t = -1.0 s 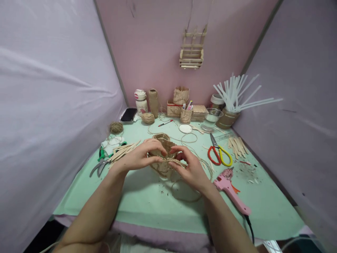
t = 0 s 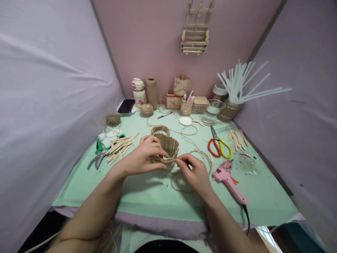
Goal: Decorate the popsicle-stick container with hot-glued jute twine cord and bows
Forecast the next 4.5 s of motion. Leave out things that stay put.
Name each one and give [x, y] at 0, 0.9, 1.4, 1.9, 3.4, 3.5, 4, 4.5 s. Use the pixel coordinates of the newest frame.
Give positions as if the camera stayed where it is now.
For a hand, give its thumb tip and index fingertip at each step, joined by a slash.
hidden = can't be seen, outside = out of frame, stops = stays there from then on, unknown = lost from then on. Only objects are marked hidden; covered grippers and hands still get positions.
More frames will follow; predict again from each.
popsicle-stick container: [166, 153] [161, 162] [159, 162] [158, 162] [161, 162] stops
braided jute cord: [170, 160] [164, 154] [155, 169] [149, 170] [167, 171] stops
pink hot glue gun: [229, 181] [229, 181] [229, 181] [229, 181] [191, 184] [189, 185] stops
left hand: [167, 167]/[168, 160] [155, 153]/[154, 152] [150, 156]/[152, 152] [150, 149]/[151, 146] [161, 153]/[159, 150] stops
right hand: [177, 160]/[177, 163] [172, 160]/[168, 163] [157, 192]/[154, 185] [224, 185]/[230, 177] [188, 197]/[180, 180] [186, 200]/[179, 186] [184, 200]/[178, 190] [184, 200]/[178, 189]

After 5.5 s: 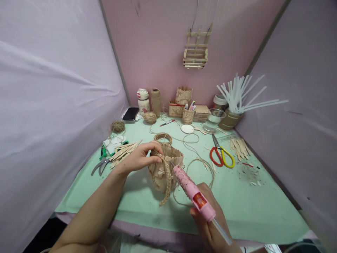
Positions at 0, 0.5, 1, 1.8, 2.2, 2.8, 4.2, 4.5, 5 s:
braided jute cord: [168, 179] [167, 179] [167, 179] [167, 180] [171, 180] [170, 177] [173, 154] stops
pink hot glue gun: [195, 195] [197, 194] [199, 191] [200, 189] [203, 187] [232, 190] [240, 198] stops
left hand: [163, 160]/[161, 156] [162, 160]/[161, 156] [162, 160]/[161, 156] [162, 159]/[160, 156] [162, 160]/[161, 156] [164, 155]/[161, 155] stops
right hand: [192, 207]/[185, 197] [195, 206]/[187, 197] [196, 204]/[191, 197] [199, 200]/[195, 201] [200, 197]/[197, 197] [233, 194]/[239, 198] [183, 153]/[183, 158] [185, 152]/[185, 153] [183, 151]/[186, 149]

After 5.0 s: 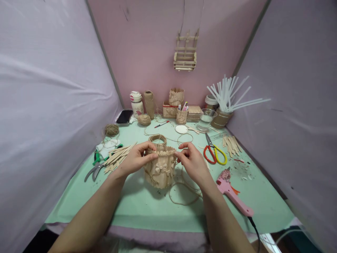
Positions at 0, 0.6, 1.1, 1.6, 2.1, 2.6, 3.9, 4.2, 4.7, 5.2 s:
popsicle-stick container: [160, 169] [156, 168] [154, 171] [149, 171] [147, 169] [146, 166] [143, 165] [142, 166] [142, 164] [161, 162]
braided jute cord: [166, 153] [161, 151] [161, 156] [155, 158] [155, 156] [154, 155] [150, 157] [151, 157] [151, 152] [161, 146]
left hand: [158, 154]/[155, 154] [153, 152]/[156, 147] [157, 155]/[155, 157] [153, 156]/[156, 147] [151, 154]/[154, 145] [148, 152]/[149, 146] [147, 161]/[148, 151] [150, 158]/[150, 154] [145, 154]/[144, 149] [152, 151]/[151, 146]
right hand: [176, 151]/[179, 149] [171, 152]/[169, 154] [168, 154]/[167, 157] [159, 158]/[159, 161] [160, 158]/[158, 157] [163, 157]/[161, 156] [159, 156]/[158, 159] [157, 157]/[157, 160] [162, 153]/[159, 151] [188, 156]/[186, 152]

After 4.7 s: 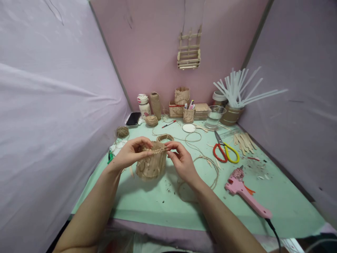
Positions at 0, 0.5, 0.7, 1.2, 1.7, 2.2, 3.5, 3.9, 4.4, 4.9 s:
popsicle-stick container: [151, 162] [169, 160] [168, 162] [173, 160] [174, 157] [176, 157] stops
braided jute cord: [159, 150] [168, 145] [167, 147] [175, 144] [175, 141] [178, 140] [171, 138] stops
pink hot glue gun: [243, 192] [243, 192] [243, 192] [241, 188] [242, 167] [215, 159] [193, 160] [193, 160] [193, 160] [196, 160]
left hand: [153, 153]/[152, 148] [160, 150]/[159, 145] [159, 153]/[160, 146] [175, 147]/[173, 144] [177, 145]/[175, 139] [180, 143]/[179, 140] [169, 139]/[171, 143] stops
right hand: [169, 151]/[167, 149] [195, 154]/[194, 149] [222, 166]/[221, 163] [239, 194]/[246, 190] [240, 174]/[230, 174] [213, 166]/[202, 166] [194, 169]/[185, 166] [193, 169]/[186, 175] [193, 169]/[186, 174] [196, 169]/[190, 178]

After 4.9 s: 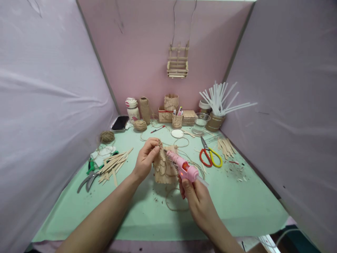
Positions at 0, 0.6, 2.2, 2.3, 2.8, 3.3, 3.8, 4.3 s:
pink hot glue gun: [184, 167] [189, 168] [193, 167] [193, 166] [194, 167] [208, 170] [223, 191] [231, 196]
right hand: [184, 177]/[178, 186] [188, 178]/[180, 184] [192, 175]/[187, 183] [193, 175]/[187, 183] [194, 174]/[189, 185] [208, 177]/[203, 185] [224, 196]/[228, 193] [167, 145]/[164, 143]

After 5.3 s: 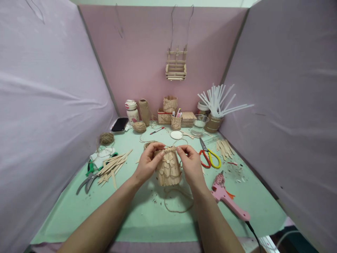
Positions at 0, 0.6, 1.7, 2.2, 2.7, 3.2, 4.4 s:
popsicle-stick container: [168, 168] [169, 168] [167, 169] [164, 171] [160, 173] [162, 170] [163, 171]
braided jute cord: [170, 149] [170, 149] [169, 150] [162, 153] [158, 161] [159, 164] [162, 171]
left hand: [163, 151]/[164, 147] [164, 151]/[164, 147] [162, 151]/[163, 147] [155, 147]/[156, 147] [154, 146]/[156, 152] [153, 151]/[154, 162] [159, 174]/[159, 176]
right hand: [178, 146]/[177, 150] [178, 147]/[177, 150] [177, 149]/[178, 150] [171, 153]/[166, 150] [164, 165]/[162, 159] [161, 166]/[164, 164] [169, 170]/[164, 160]

